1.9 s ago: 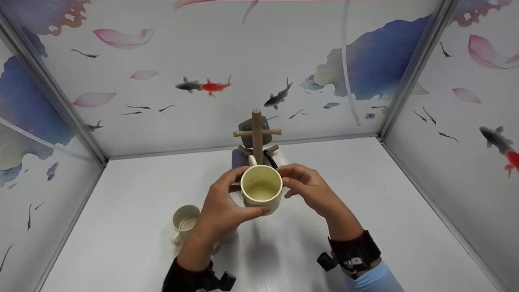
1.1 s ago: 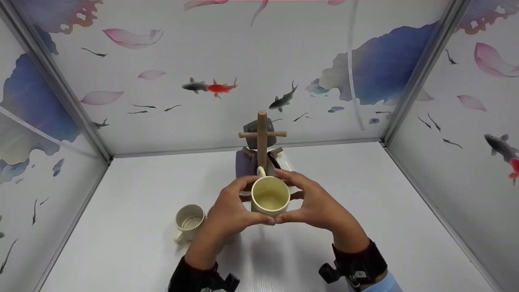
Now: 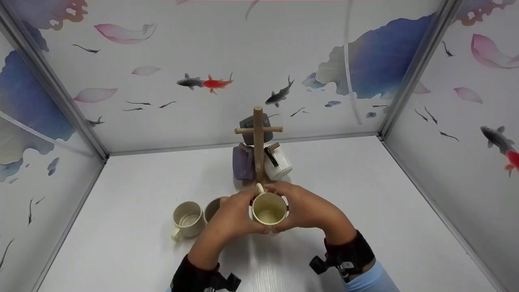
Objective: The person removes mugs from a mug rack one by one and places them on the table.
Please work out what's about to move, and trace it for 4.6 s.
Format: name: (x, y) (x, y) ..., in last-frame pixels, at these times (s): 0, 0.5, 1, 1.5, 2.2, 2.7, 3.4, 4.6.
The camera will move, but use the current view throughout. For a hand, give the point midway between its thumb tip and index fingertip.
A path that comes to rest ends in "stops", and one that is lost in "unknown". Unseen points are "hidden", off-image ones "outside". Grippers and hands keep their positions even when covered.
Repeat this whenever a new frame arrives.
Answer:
pale yellow mug: (269, 208) (269, 213) (268, 218) (268, 218) stops
wooden mug rack: (259, 149) (259, 149) (259, 149) (259, 149) (259, 149) (259, 149) (259, 152) (273, 151)
left hand: (272, 213) (270, 218) (270, 221) (269, 221) (271, 223) (256, 177) (244, 134) (271, 142)
right hand: (269, 209) (268, 215) (269, 218) (270, 219) (271, 221) (278, 182) (281, 130) (294, 118)

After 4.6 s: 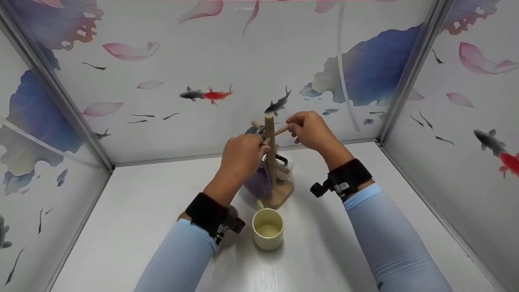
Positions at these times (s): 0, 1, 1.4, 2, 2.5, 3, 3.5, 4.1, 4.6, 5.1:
wooden mug rack: (271, 158) (279, 160) (278, 158) (278, 158) (275, 155) (273, 151) (268, 142) (266, 137) (264, 132) (263, 129)
left hand: (269, 149) (282, 149) (256, 126) (263, 129) (257, 129) (258, 133) (260, 138) (267, 142) (270, 142) (266, 139)
right hand: (291, 126) (297, 125) (299, 157) (295, 168) (293, 159) (293, 152) (285, 149) (280, 147) (274, 143) (283, 138)

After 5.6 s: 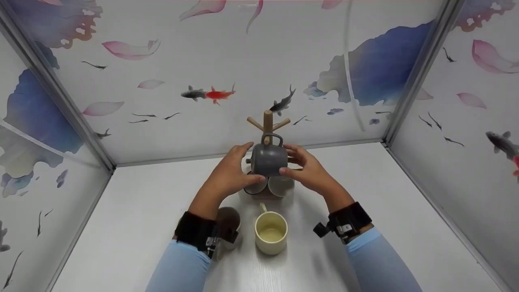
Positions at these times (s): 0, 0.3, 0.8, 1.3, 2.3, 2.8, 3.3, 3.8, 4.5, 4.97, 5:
dark gray mug: (268, 159) (269, 159) (267, 160) (266, 163) (287, 173) (300, 177) (313, 181) (317, 192) (314, 204) (310, 212) (310, 212)
left hand: (263, 161) (262, 161) (263, 160) (260, 164) (282, 179) (293, 185) (300, 190) (309, 199) (308, 208) (308, 218) (308, 218)
right hand: (284, 158) (283, 161) (281, 161) (279, 163) (300, 166) (314, 173) (316, 180) (317, 194) (312, 208) (309, 217) (310, 218)

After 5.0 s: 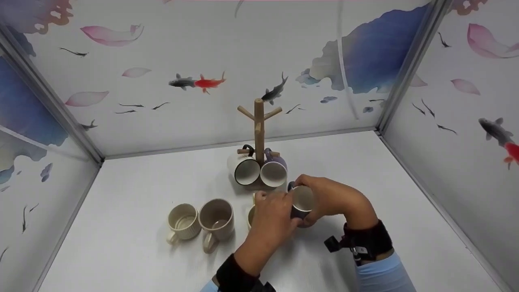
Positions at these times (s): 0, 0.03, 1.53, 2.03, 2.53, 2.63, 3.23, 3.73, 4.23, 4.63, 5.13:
left hand: (300, 207) (300, 208) (295, 212) (295, 213) (284, 190) (280, 183) (277, 170) (281, 171) (279, 172) (281, 172) (284, 172)
right hand: (302, 207) (302, 207) (299, 210) (299, 210) (301, 190) (299, 185) (288, 164) (283, 166) (280, 165) (281, 165) (284, 165)

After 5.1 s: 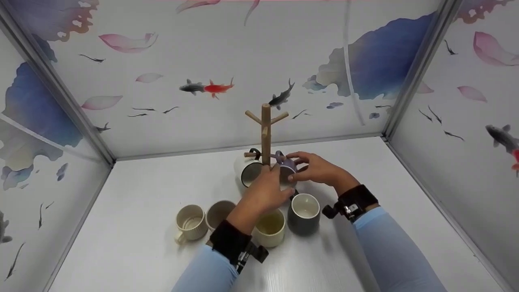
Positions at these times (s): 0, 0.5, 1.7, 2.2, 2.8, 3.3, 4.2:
purple mug: (286, 172) (294, 174) (296, 169) (289, 168) (297, 175) (317, 180) (346, 187)
left hand: (290, 176) (297, 177) (295, 174) (291, 175) (296, 179) (311, 184) (334, 196)
right hand: (290, 169) (299, 168) (303, 163) (301, 167) (298, 173) (313, 176) (340, 184)

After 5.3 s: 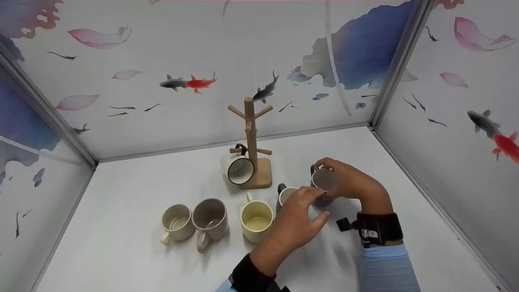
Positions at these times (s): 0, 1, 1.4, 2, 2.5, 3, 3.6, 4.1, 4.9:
purple mug: (324, 182) (313, 205) stops
left hand: (329, 202) (234, 155) (226, 157) (230, 160) (234, 163) (235, 164) (230, 163) (225, 157) (228, 156)
right hand: (322, 185) (277, 164) (249, 166) (239, 165) (240, 169) (239, 169) (234, 173) (231, 174) (233, 170)

